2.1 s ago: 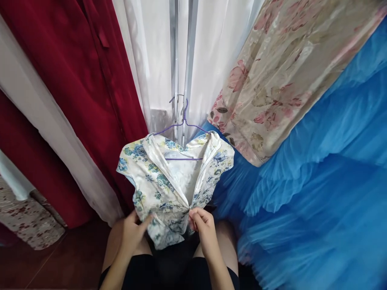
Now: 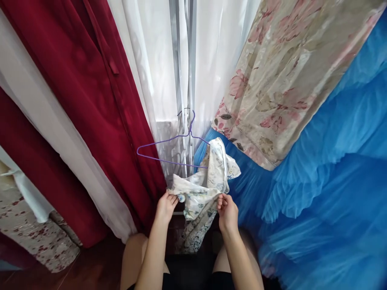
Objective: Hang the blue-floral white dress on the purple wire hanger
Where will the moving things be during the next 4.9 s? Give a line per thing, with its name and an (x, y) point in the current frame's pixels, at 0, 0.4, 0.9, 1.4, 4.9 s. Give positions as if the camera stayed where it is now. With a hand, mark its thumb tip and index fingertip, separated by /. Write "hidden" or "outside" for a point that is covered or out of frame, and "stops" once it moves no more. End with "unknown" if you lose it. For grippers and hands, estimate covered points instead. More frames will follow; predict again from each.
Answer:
blue-floral white dress: (203, 196) (222, 223) (217, 221) (178, 197) hidden
left hand: (171, 188)/(172, 188) (218, 192)/(220, 196) (170, 206)/(170, 211) (146, 153)/(153, 152) unknown
right hand: (222, 192)/(219, 196) (214, 209)/(210, 211) (239, 195)/(239, 196) (205, 162)/(202, 161) (204, 219)/(201, 218)

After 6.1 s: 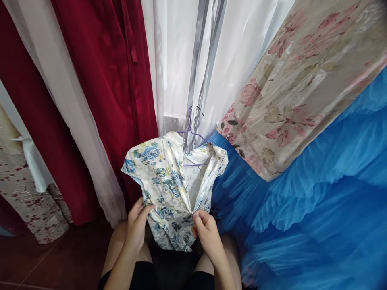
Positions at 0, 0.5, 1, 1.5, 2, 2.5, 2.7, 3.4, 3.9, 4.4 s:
blue-floral white dress: (172, 193) (175, 185) (177, 188) (178, 190) (178, 181) (189, 198) (194, 201) (197, 240) (201, 199) (182, 191)
purple wire hanger: (192, 145) (185, 141) stops
left hand: (157, 204)/(153, 198) (188, 219)/(188, 220) (182, 225)/(179, 230) (185, 154)/(190, 152) unknown
right hand: (194, 212)/(196, 225) (184, 214)/(184, 227) (189, 146)/(187, 154) (189, 155)/(189, 162) (178, 175)/(182, 182) (201, 193)/(198, 199) (206, 202)/(205, 208) (209, 224)/(212, 230) (221, 153)/(222, 156) (209, 150)/(204, 144)

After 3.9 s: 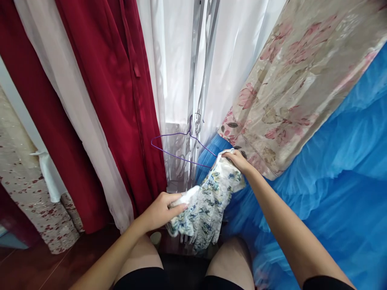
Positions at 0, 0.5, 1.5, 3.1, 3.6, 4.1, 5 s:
blue-floral white dress: (207, 201) (189, 194) (191, 187) (159, 235) (190, 194) (181, 187) (187, 194)
purple wire hanger: (189, 147) (189, 147) (189, 147) hidden (215, 154) (199, 149) (201, 148)
left hand: (186, 206)/(177, 213) (148, 171)/(145, 170) (161, 137)/(163, 133) unknown
right hand: (223, 155)/(224, 159) (212, 153)/(207, 148) (204, 154)/(201, 153) (217, 240)/(235, 204) (234, 191)/(243, 172) (230, 176)/(230, 153) (203, 211)/(204, 223)

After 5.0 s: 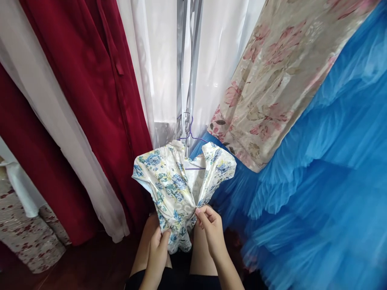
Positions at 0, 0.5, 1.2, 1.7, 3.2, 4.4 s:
blue-floral white dress: (180, 193) (183, 185) (187, 182) (185, 185) (200, 239) (177, 192)
right hand: (197, 208)/(197, 219) (192, 216)/(195, 231) (196, 149)/(195, 155) (191, 160)/(196, 167) (197, 225)/(194, 229) (208, 179)/(198, 173)

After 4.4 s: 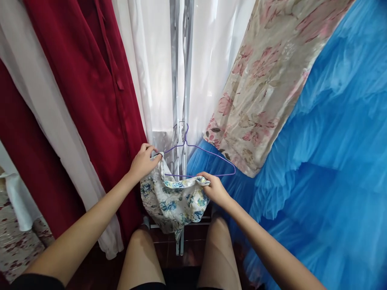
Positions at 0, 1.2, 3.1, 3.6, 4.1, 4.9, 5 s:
blue-floral white dress: (174, 200) (180, 200) hidden (169, 208) (173, 208) (176, 195) (177, 196)
purple wire hanger: (187, 158) (187, 158) hidden hidden (180, 159) (175, 150) (175, 150)
left hand: (161, 155)/(160, 155) (156, 153)/(148, 162) unknown
right hand: (205, 186)/(195, 180) (221, 164)/(212, 170) unknown

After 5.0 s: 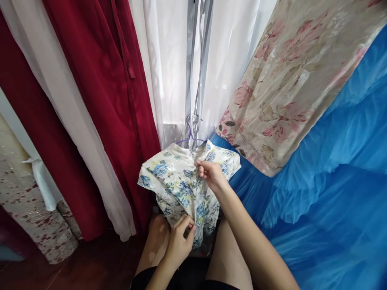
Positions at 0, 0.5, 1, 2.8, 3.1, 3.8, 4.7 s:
blue-floral white dress: (187, 192) (187, 194) (189, 183) (220, 248) (217, 241) (175, 195) (182, 200)
left hand: (194, 227)/(193, 233) (182, 175)/(185, 167) (168, 142)/(167, 143) (199, 259)/(199, 263) (164, 228)/(168, 228) (151, 154)/(153, 156) (163, 152)/(164, 149)
right hand: (198, 161)/(197, 167) (195, 158)/(197, 165) (191, 172)/(196, 178) unknown

